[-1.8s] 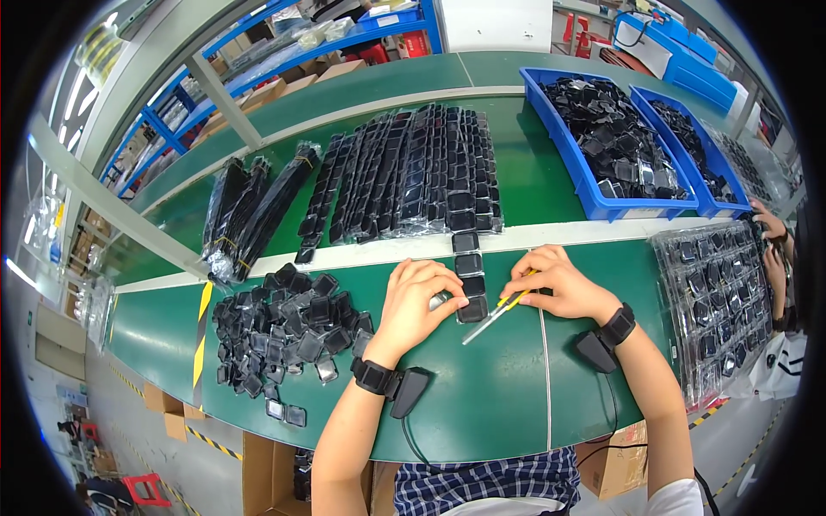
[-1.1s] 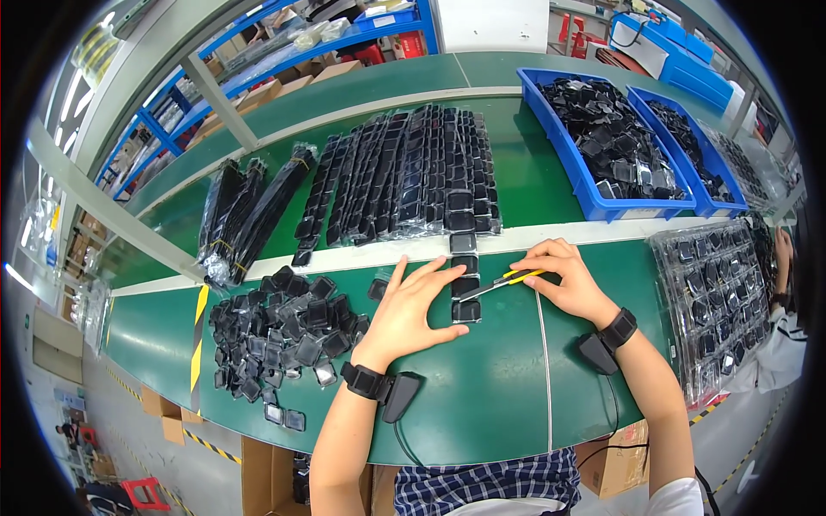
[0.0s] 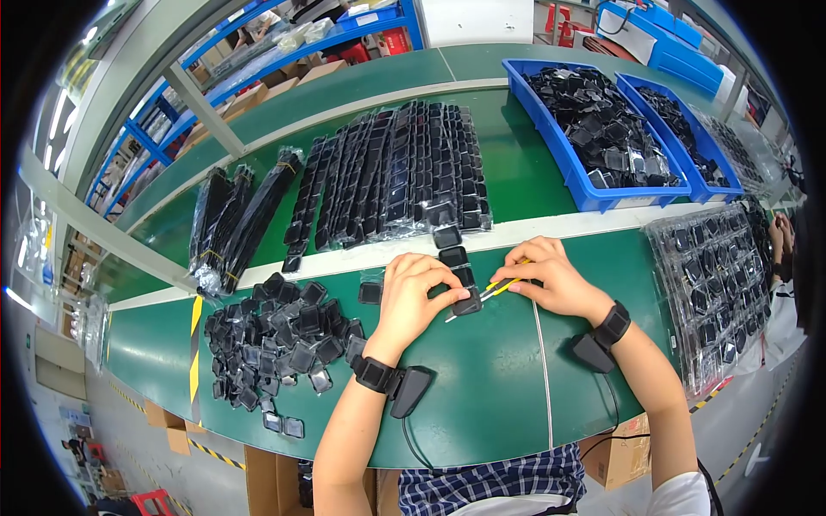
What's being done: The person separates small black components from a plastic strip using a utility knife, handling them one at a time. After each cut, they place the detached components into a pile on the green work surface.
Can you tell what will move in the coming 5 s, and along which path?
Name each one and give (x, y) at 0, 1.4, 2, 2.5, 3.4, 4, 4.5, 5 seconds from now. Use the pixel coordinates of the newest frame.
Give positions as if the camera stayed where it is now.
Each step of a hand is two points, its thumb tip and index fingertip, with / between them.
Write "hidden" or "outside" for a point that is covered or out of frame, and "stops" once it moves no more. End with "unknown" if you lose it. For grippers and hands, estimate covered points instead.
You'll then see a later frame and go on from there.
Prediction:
yellow utility knife: (501, 285) (505, 280) (500, 287) (510, 280) (502, 287) (494, 288) (507, 266) (498, 285)
plastic strip of black components: (449, 252) (452, 254) (457, 259) (450, 267) (452, 273) (455, 277) stops
small black square component: hidden (470, 306) (465, 305) (429, 286) hidden hidden hidden hidden
small black square component: hidden hidden hidden (446, 304) (463, 298) (462, 302) (421, 288) hidden
left hand: (463, 296)/(452, 288) (465, 325)/(457, 282) (462, 297)/(450, 290) (416, 280)/(412, 276) (465, 304)/(451, 285) (460, 296)/(448, 287) (438, 307)/(429, 260) (452, 299)/(443, 285)
right hand: (513, 291)/(498, 280) (521, 286)/(506, 273) (510, 294)/(496, 284) (528, 288)/(512, 276) (514, 292)/(500, 280) (509, 288)/(497, 282) (523, 272)/(510, 257) (509, 292)/(495, 280)

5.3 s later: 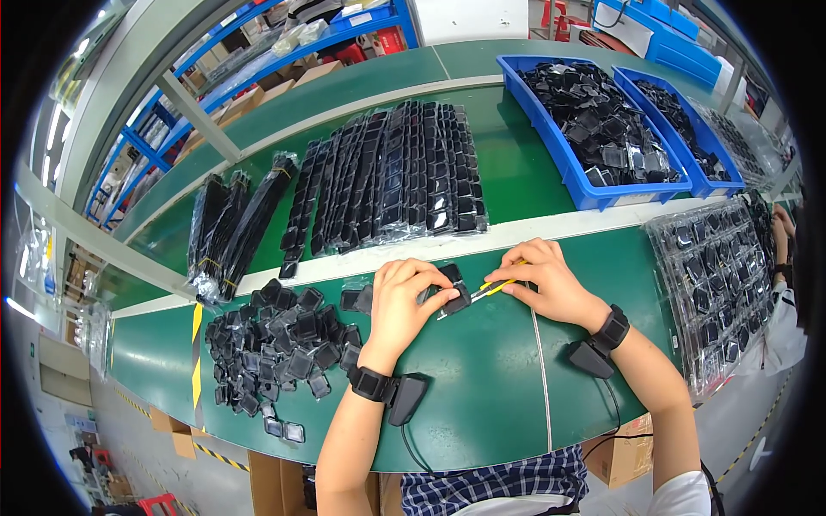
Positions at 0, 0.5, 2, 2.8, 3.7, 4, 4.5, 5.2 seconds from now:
yellow utility knife: (494, 285) (497, 294) (485, 289) hidden (525, 246) stops
plastic strip of black components: (453, 284) (452, 282) (455, 302) hidden hidden hidden hidden hidden
plastic strip of black components: hidden hidden hidden hidden (397, 167) (397, 167) (403, 168) (411, 190)
left hand: (452, 294)/(443, 286) (453, 296)/(445, 290) (455, 298)/(446, 289) (424, 284)/(417, 250) (404, 218)/(383, 202) (404, 216)/(388, 205) (411, 220)/(403, 208) (430, 275)/(434, 260)

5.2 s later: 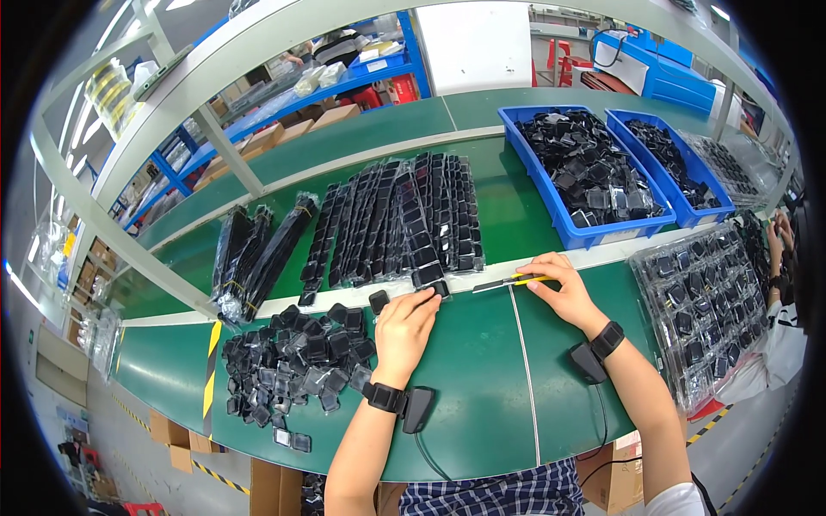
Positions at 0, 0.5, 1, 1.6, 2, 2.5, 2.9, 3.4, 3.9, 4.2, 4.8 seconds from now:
yellow utility knife: (519, 279) (519, 280) (518, 281) (519, 280) (523, 277) (501, 327) (497, 325) (489, 326) (504, 317) (501, 308) (490, 327)
plastic strip of black components: (418, 235) (420, 241) (420, 241) (409, 245) (433, 258) (430, 275) stops
plastic strip of black components: hidden hidden hidden (397, 242) (410, 263) (403, 275) stops
small black square component: hidden hidden hidden hidden (469, 321) (467, 336) (466, 338) (464, 341) (408, 343) hidden hidden
left hand: (433, 310)/(437, 296) (416, 301)/(410, 282) (434, 309)/(414, 281) (410, 289)/(406, 273) (456, 331)/(461, 319) (457, 337)/(457, 326) (456, 337)/(450, 330) (459, 336)/(449, 330) (404, 338)/(395, 332) (448, 359)/(448, 318) (459, 363)/(449, 332)
right hand: (531, 287)/(520, 271) (530, 287)/(520, 272) (529, 289)/(518, 273) (530, 287)/(519, 271) (533, 287)/(524, 270) (511, 332)/(496, 324) (510, 329)/(495, 323) (493, 335)/(480, 327) (515, 323)/(503, 311) (514, 314)/(501, 301) (499, 332)/(485, 323)

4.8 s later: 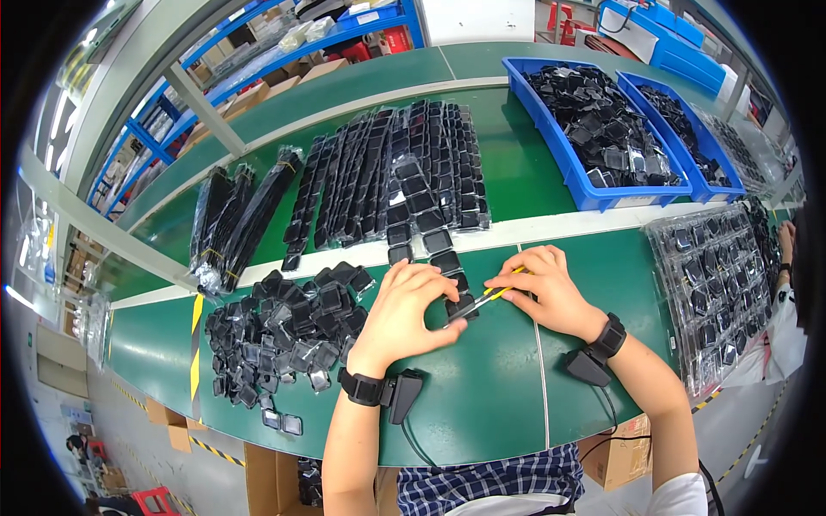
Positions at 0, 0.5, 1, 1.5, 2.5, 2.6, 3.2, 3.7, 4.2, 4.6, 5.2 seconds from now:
yellow utility knife: (496, 292) (496, 295) (494, 290) (507, 277) (491, 293) (485, 293) (496, 280) (494, 295) (490, 298) (508, 296) (499, 289)
plastic strip of black components: (434, 236) (435, 237) (431, 239) (428, 240) (432, 245) (436, 244) (429, 251) (438, 249) (439, 254) (436, 259) (448, 257)
small black square component: (462, 307) (459, 307) (462, 309) (399, 321) hidden hidden hidden hidden hidden hidden hidden
small black square component: hidden hidden hidden (442, 310) (460, 312) (455, 313) (402, 313) hidden hidden hidden hidden
small black square component: hidden hidden hidden hidden hidden hidden (435, 318) (461, 312) (459, 316) (447, 318) hidden
left hand: (462, 332)/(450, 298) (453, 301)/(445, 293) (454, 302)/(451, 292) (397, 308)/(391, 299) (452, 305)/(446, 299) (450, 305)/(445, 298) (419, 325)/(416, 296) (456, 312)/(448, 297) (453, 312)/(446, 304) (436, 315)/(430, 306) (458, 313)/(454, 297)
right hand: (506, 297)/(490, 287) (505, 303)/(490, 293) (503, 297)/(488, 293) (524, 280)/(508, 271) (497, 299)/(481, 293) (492, 297)/(475, 292) (511, 285)/(495, 277) (505, 297)/(488, 291) (504, 301)/(486, 295) (522, 297)/(506, 292) (511, 295)/(494, 285)

